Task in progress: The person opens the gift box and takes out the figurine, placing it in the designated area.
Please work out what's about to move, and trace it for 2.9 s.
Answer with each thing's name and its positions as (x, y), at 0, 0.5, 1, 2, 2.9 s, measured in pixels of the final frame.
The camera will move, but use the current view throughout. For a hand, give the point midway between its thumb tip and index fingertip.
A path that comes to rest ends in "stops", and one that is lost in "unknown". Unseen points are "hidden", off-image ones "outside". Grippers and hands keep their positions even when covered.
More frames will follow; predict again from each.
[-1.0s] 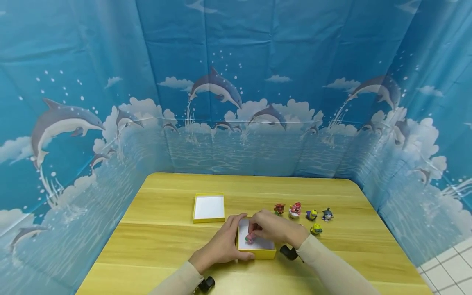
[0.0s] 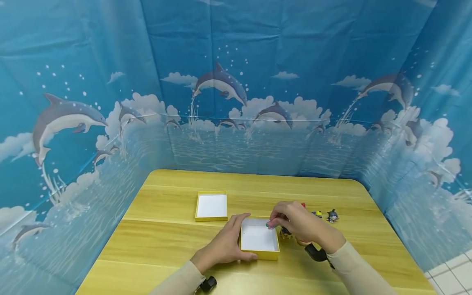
small pink figurine: (271, 225) (287, 220) (307, 220) (336, 228) (336, 231)
right hand: (279, 223) (294, 219) (314, 219) (345, 225) (345, 227)

